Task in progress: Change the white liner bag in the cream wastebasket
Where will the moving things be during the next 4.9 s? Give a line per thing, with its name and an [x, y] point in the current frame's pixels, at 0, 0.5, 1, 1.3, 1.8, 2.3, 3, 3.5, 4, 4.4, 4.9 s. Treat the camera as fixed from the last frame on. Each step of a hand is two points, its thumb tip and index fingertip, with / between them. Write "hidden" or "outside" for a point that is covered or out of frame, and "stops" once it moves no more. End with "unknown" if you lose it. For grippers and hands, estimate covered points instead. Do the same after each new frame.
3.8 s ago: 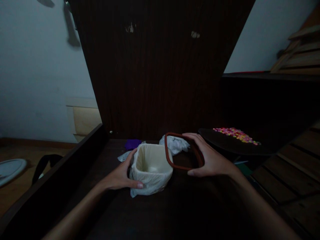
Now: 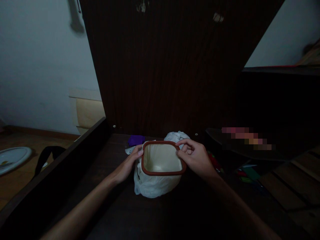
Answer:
left hand: [141, 150]/[148, 145] [141, 150]/[149, 145] [141, 150]/[149, 145] [142, 149]/[149, 146] [142, 150]/[148, 146] [143, 150]/[149, 147] [145, 150]/[151, 142] [148, 158]/[150, 143] stops
right hand: [177, 152]/[175, 147] [176, 152]/[176, 150] [176, 153]/[176, 152] [176, 153]/[176, 152] [176, 153]/[176, 152] [175, 153]/[176, 154] [167, 176]/[166, 141] [167, 178]/[166, 142] [167, 181]/[167, 142] [169, 176]/[170, 143] unknown

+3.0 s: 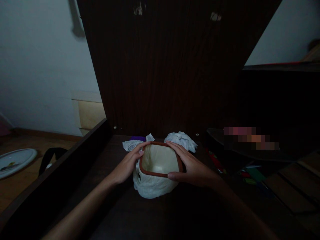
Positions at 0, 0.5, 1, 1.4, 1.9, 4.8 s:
cream wastebasket with white liner: [157, 171] [158, 172] [158, 172] [157, 172] [157, 172] [151, 177]
brown wastebasket rim ring: [161, 159] [160, 160] [161, 161] [161, 161] [160, 160] [153, 170]
left hand: [144, 151]/[150, 143] [147, 159]/[150, 144] [146, 161]/[149, 145] [146, 161]/[149, 143] [145, 160]/[149, 143] [152, 143]/[153, 138]

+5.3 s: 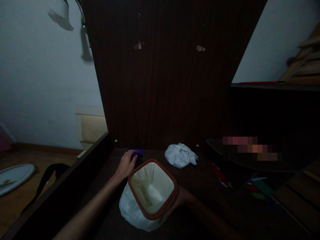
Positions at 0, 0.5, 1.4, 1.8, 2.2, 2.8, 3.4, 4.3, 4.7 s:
cream wastebasket with white liner: [151, 196] [151, 198] [154, 157] [156, 153] [156, 150] [158, 149] stops
brown wastebasket rim ring: [153, 187] [153, 189] [154, 146] [156, 143] [157, 140] [158, 140] stops
left hand: [135, 156]/[138, 153] [126, 204]/[121, 171] [151, 166]/[149, 154] [154, 169]/[150, 151] [153, 165]/[151, 149] [155, 164]/[152, 149] [157, 165]/[146, 145] [151, 190]/[156, 182] [150, 196]/[155, 181]

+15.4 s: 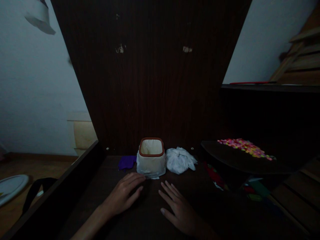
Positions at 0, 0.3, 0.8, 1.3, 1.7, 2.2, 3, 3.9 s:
cream wastebasket with white liner: [151, 158] [151, 158] [152, 159] [153, 173] [154, 173] [155, 174] [157, 175] [157, 180]
brown wastebasket rim ring: [151, 147] [151, 147] [152, 147] [152, 159] [153, 161] [154, 161] [156, 162] [156, 165]
left hand: [141, 189]/[148, 181] [147, 164]/[151, 156] [150, 159]/[151, 160] [151, 174]/[152, 174] [151, 177]/[152, 178] [155, 178]/[154, 179] [157, 179]/[156, 181] [157, 180]/[157, 181]
right hand: [162, 211]/[157, 192] [161, 211]/[157, 192] [163, 210]/[158, 194] [173, 175]/[170, 169] [160, 182]/[166, 148] [160, 185]/[165, 145] [159, 184]/[169, 147] [161, 191]/[169, 149]

